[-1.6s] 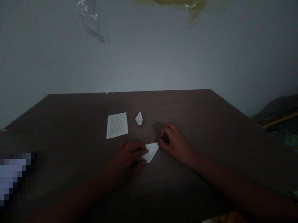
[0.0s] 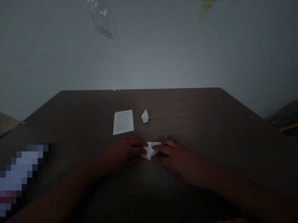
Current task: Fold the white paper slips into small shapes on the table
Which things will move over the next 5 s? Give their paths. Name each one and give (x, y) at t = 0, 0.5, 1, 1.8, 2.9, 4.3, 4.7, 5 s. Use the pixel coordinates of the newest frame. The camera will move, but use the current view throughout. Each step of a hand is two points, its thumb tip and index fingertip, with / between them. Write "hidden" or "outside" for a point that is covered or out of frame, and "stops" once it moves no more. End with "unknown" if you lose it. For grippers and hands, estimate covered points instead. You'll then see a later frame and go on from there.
left hand: (138, 154)/(146, 158) (145, 152)/(148, 150) (145, 150)/(147, 152) (143, 154)/(147, 152) (145, 158)/(150, 153) (140, 149)/(144, 148) (138, 151)/(143, 148) (142, 156)/(149, 157)
right hand: (164, 165)/(150, 161) (164, 166)/(151, 163) (162, 166)/(147, 163) (162, 164)/(148, 162) (162, 162)/(150, 159) (163, 165)/(149, 164) (160, 162)/(149, 161) (159, 161)/(148, 152)

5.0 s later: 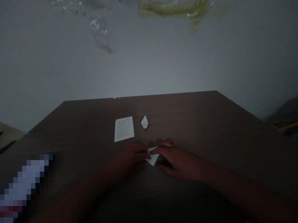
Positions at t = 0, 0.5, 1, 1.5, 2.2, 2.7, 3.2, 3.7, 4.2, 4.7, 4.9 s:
folded white paper slip: (153, 156) (153, 152) (155, 156) (155, 150) (156, 150) (156, 152) (158, 148) (155, 155) (156, 155) (154, 150) (154, 148)
left hand: (144, 160)/(151, 161) (148, 157)/(148, 165) (149, 160)/(151, 163) (138, 149)/(141, 151) (136, 150)/(139, 154) (149, 157)/(154, 162) (137, 147)/(140, 152) (149, 158)/(153, 166) (148, 157)/(150, 165) (141, 152)/(149, 150) (143, 160)/(153, 156)
right hand: (160, 165)/(149, 156) (154, 165)/(152, 161) (155, 161)/(155, 167) (159, 153)/(158, 156) (161, 154)/(158, 157) (156, 158)/(154, 163) (162, 152)/(160, 156) (157, 159)/(155, 164) (157, 160)/(156, 165) (157, 157)/(156, 158) (158, 160)/(153, 158)

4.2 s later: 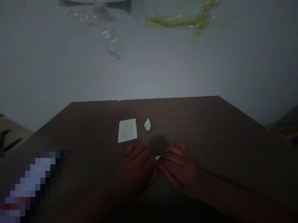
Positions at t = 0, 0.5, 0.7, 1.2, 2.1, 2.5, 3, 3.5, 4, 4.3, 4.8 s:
folded white paper slip: (158, 158) (156, 154) (156, 152) (154, 152) (152, 151) (154, 165) (155, 165) (155, 161) (155, 164) (156, 165) (154, 158)
left hand: (150, 160)/(152, 168) (143, 155)/(151, 154) (145, 163)/(155, 160) (143, 166)/(153, 160) (146, 160)/(153, 158) (142, 161)/(153, 164) (144, 167)/(155, 163) (147, 167)/(154, 166) (146, 167)/(151, 169) (148, 164)/(154, 163) (147, 156)/(152, 158)
right hand: (160, 163)/(158, 168) (159, 161)/(158, 162) (159, 164)/(155, 162) (161, 163)/(154, 160) (159, 167)/(153, 167) (163, 159)/(155, 159) (160, 171)/(157, 168) (159, 168)/(157, 168) (159, 166)/(159, 170) (159, 163)/(158, 167) (159, 161)/(158, 164)

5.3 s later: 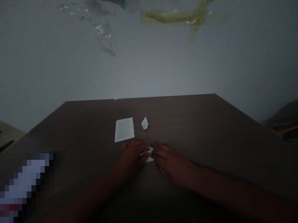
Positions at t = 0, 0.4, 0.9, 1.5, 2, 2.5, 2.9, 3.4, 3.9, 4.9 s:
folded white paper slip: (149, 154) (147, 155) (147, 154) (150, 153) (149, 152) (149, 153) (150, 152) (158, 161) (159, 161) (157, 162)
left hand: (144, 154)/(149, 152) (138, 156)/(148, 151) (136, 157)/(148, 150) (136, 158)/(148, 151) (141, 155)/(150, 154) (141, 155)/(152, 154) (142, 157)/(151, 155) (153, 174)/(161, 163) (151, 169)/(159, 164) (149, 165)/(157, 165)
right hand: (156, 163)/(148, 161) (158, 163)/(150, 159) (154, 166)/(148, 157) (161, 156)/(157, 147) (157, 164)/(149, 157) (153, 173)/(148, 154) (154, 167)/(149, 153) (160, 157)/(159, 151) (162, 154)/(162, 151) (158, 160)/(159, 156)

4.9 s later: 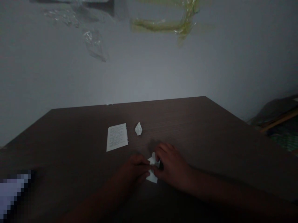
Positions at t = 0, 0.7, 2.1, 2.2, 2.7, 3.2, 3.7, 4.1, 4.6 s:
folded white paper slip: (153, 168) (154, 166) (151, 159) (150, 159) (146, 161) (145, 164) (147, 161) (149, 163) (146, 156)
left hand: (144, 172)/(153, 172) (144, 171)/(153, 168) (142, 172)/(152, 157) (144, 175)/(151, 160) (138, 173)/(148, 163) (140, 177)/(151, 163) (138, 168)/(142, 170) (139, 170)/(140, 177) (141, 162)/(140, 170)
right hand: (153, 166)/(155, 162) (156, 151)/(159, 149) (157, 166)/(153, 163) (154, 173)/(150, 164) (154, 169)/(146, 158) (152, 165)/(150, 164) (152, 165)/(152, 166) (152, 161)/(154, 163) (153, 162)/(149, 164)

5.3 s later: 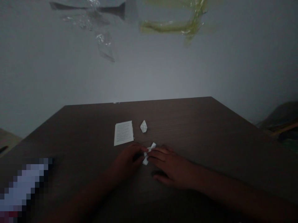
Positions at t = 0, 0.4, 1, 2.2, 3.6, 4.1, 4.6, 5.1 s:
left hand: (142, 157)/(147, 153) (141, 156)/(147, 154) (142, 156)/(146, 157) (142, 162)/(146, 154) (141, 169)/(149, 167) (143, 162)/(148, 164) (138, 170)/(148, 164) (134, 171)/(142, 167)
right hand: (153, 178)/(144, 162) (151, 183)/(143, 163) (150, 184)/(142, 162) (154, 170)/(147, 157) (158, 158)/(152, 151) (157, 163)/(150, 150) (157, 167)/(152, 155) (160, 160)/(156, 152)

